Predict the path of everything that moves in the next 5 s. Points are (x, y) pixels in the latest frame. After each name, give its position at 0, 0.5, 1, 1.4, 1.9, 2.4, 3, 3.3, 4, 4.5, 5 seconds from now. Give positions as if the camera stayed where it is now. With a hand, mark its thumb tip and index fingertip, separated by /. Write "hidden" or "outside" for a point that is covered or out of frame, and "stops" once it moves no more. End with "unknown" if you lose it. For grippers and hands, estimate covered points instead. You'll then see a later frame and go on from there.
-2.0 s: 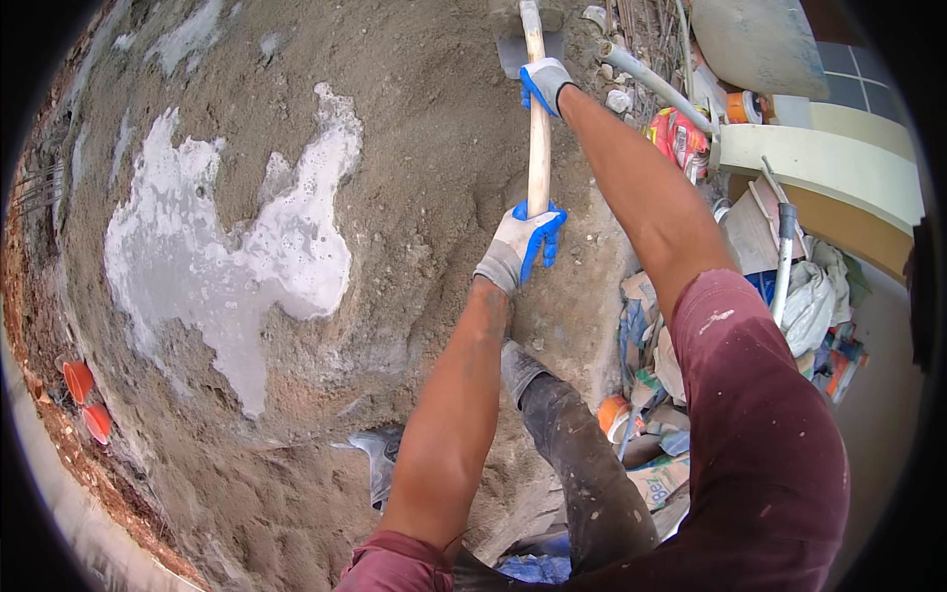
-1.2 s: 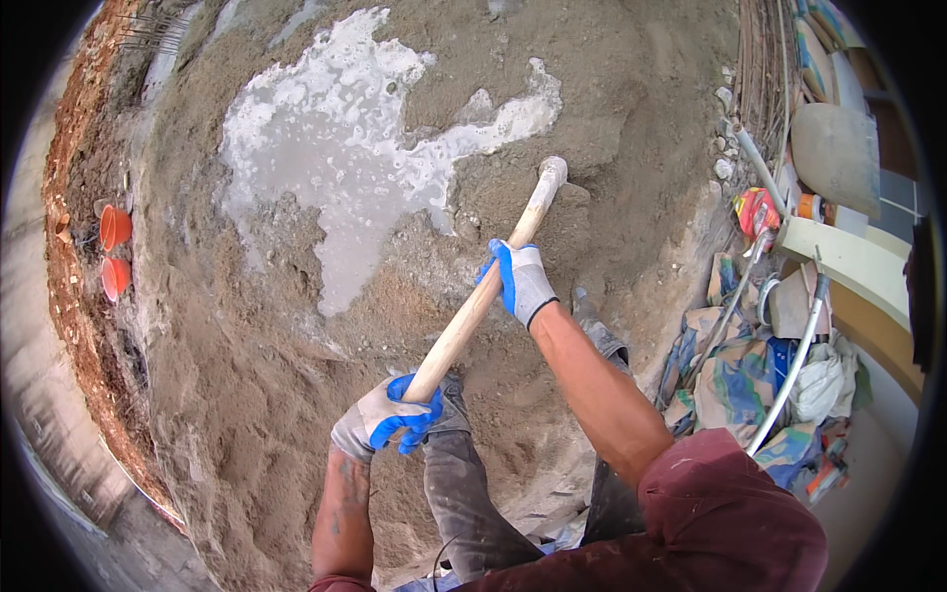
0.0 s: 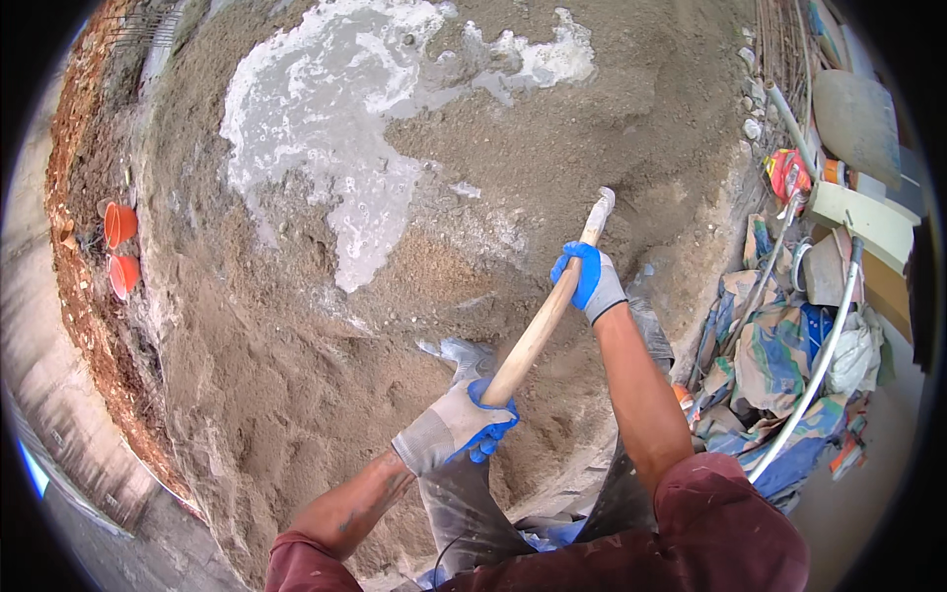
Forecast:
hoe with wooden handle: (562, 293) (361, 332) (563, 395) (461, 332) (282, 324) (563, 324) (345, 175) (488, 196) (741, 147) (630, 178) (353, 146)
left hand: (515, 417)/(507, 413) (267, 461)/(276, 439) (493, 386)/(490, 387) (354, 358)/(358, 356) (130, 327)/(133, 322) (475, 310)/(471, 319) (129, 183)/(135, 185) (259, 173)/(271, 174) (729, 197)/(728, 199) (618, 256)/(609, 255) (232, 322)/(235, 299)
right hand: (563, 245)/(566, 249) (398, 278)/(400, 289) (586, 369)/(589, 374) (501, 301)/(500, 308) (351, 283)/(339, 294) (561, 327)/(565, 331) (430, 148)/(420, 156) (538, 178)/(531, 185) (712, 105)/(711, 109) (625, 142)/(627, 146) (383, 89)/(393, 100)

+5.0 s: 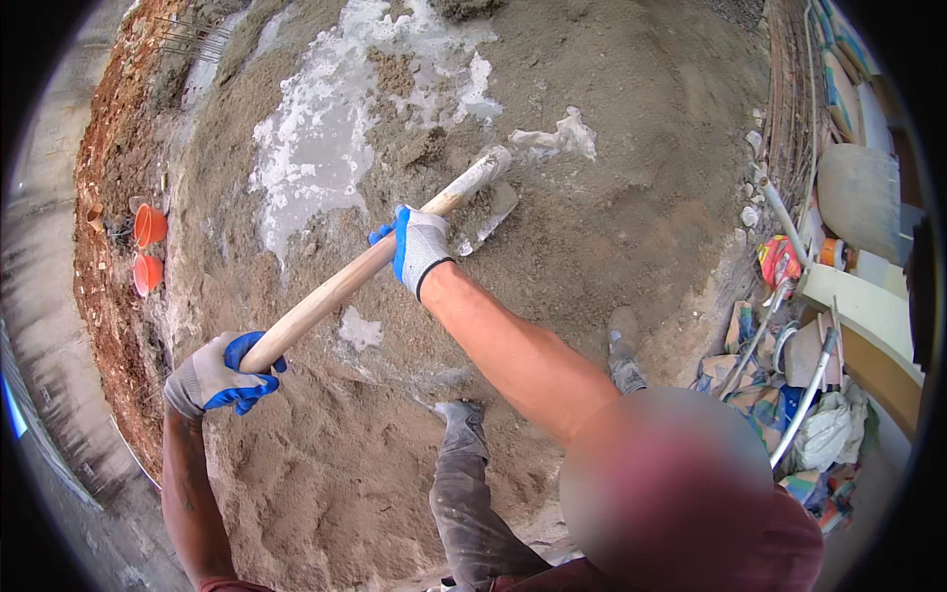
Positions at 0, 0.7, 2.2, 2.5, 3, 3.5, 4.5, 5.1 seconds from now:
hoe with wooden handle: (377, 259) (646, 322) (528, 476) (487, 415) (298, 324) (547, 449) (736, 487) (747, 464)
left hand: (284, 386)/(284, 367) (631, 378)/(628, 379) (458, 496)/(464, 492) (409, 428)/(409, 427) (160, 339)/(161, 344) (420, 537)/(432, 523) outside outside/(698, 571)
right hand: (405, 199)/(413, 205) (650, 282)/(652, 285) (563, 428)/(567, 429) (515, 396)/(514, 397) (366, 277)/(361, 277) (590, 350)/(598, 357) (703, 330)/(715, 335) (744, 394)/(737, 383)

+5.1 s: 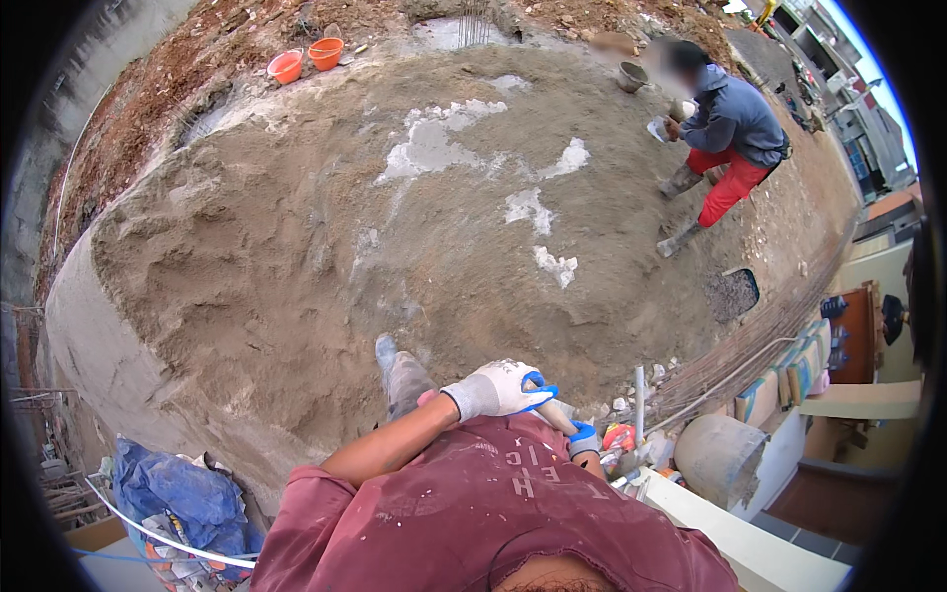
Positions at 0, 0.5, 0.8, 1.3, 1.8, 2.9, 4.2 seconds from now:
hoe with wooden handle: (559, 419) (456, 399) (439, 396) (407, 404) (435, 379) (564, 397) (662, 350)
left hand: (548, 396)/(536, 385) (389, 348)/(396, 350) (361, 329)/(374, 327) (364, 332)/(370, 335) (357, 301)/(370, 310) (503, 374)/(507, 373) (652, 352)/(651, 355)
right hand: (563, 429)/(562, 422) (507, 410)/(502, 412) (480, 423)/(478, 416) (437, 442)/(439, 434) (496, 406)/(492, 405) (591, 391)/(589, 394) (658, 342)/(658, 344)

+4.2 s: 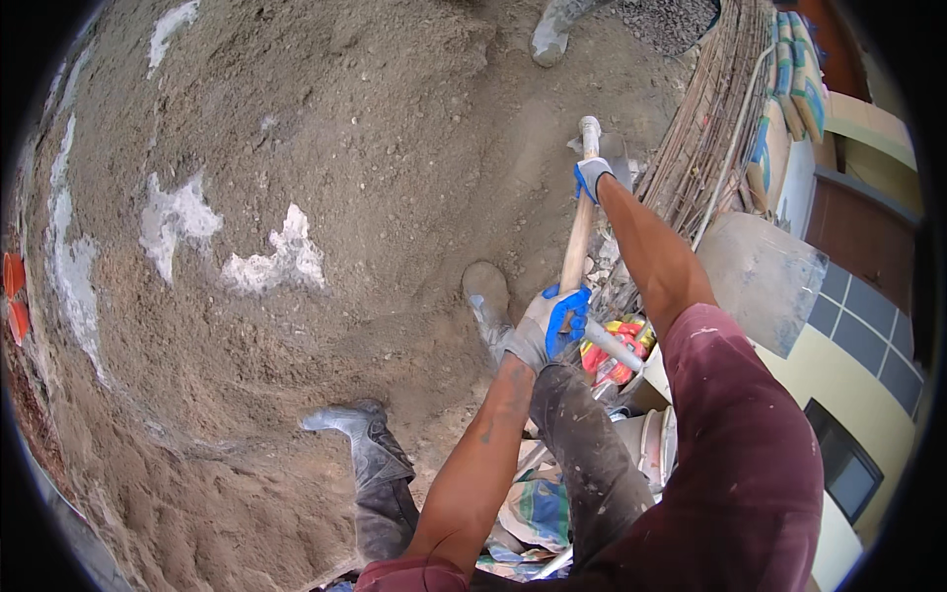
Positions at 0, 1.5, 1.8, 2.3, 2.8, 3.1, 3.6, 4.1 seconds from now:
hoe with wooden handle: (582, 222) (524, 283) (432, 338) (114, 421) (352, 384) (582, 238) (419, 220) (71, 373)
left hand: (568, 301)/(569, 301) (515, 405)/(520, 395) (415, 441)/(423, 435) unknown
right hand: (559, 174)/(561, 177) (516, 203)/(524, 207) (441, 272)/(445, 273) (163, 331)/(165, 334) (382, 290)/(395, 289) (568, 170)/(572, 178) (435, 153)/(436, 155) (98, 275)/(105, 273)

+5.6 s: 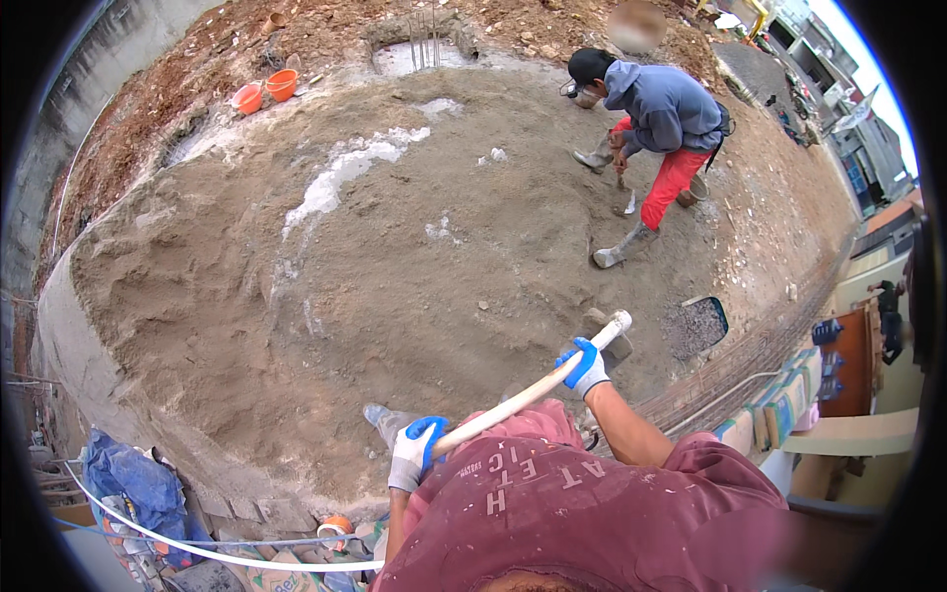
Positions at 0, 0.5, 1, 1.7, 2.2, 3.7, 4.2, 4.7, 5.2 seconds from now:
hoe with wooden handle: (536, 391) (415, 414) (316, 384) (224, 336) (202, 269) (235, 90) (266, 78) (302, 89) (315, 131)
left hand: (441, 426)/(445, 424) (318, 416)/(327, 415) (232, 402)/(239, 395) (158, 340)/(167, 333) (154, 243)/(163, 241) (252, 69)/(256, 82) (289, 78)/(281, 81) (311, 90)/(306, 92) (332, 122)/(331, 124)
right hand: (578, 341)/(576, 347) (500, 375)/(495, 382) (385, 335)/(382, 343) (283, 305)/(287, 311) (263, 274)/(260, 280) (218, 88)/(225, 89) (238, 80)/(247, 84) (297, 90)/(299, 93) (302, 124)/(302, 128)

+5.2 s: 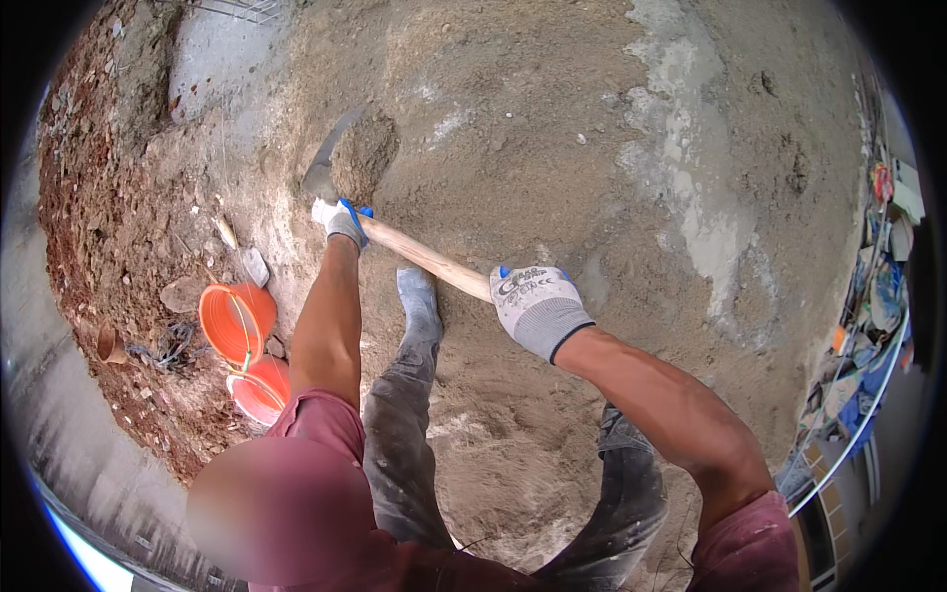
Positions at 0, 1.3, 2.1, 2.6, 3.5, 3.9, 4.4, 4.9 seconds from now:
hoe with wooden handle: (397, 243) (323, 177) (754, 221) (341, 91) (733, 201) (457, 365) (501, 337) (713, 350)
left hand: (319, 203)/(319, 205) (294, 143)/(311, 148) (744, 197)/(731, 185) (327, 82)/(322, 73) (699, 152)/(693, 145) (366, 315)/(372, 322) (432, 311)/(457, 307) (637, 302)/(666, 303)
right hand: (481, 290)/(487, 287) (366, 181)/(375, 181) (850, 339)/(855, 313) (476, 101)/(470, 90) (811, 316)/(816, 295) (599, 386)/(596, 377) (588, 342)/(591, 339) (831, 379)/(833, 372)

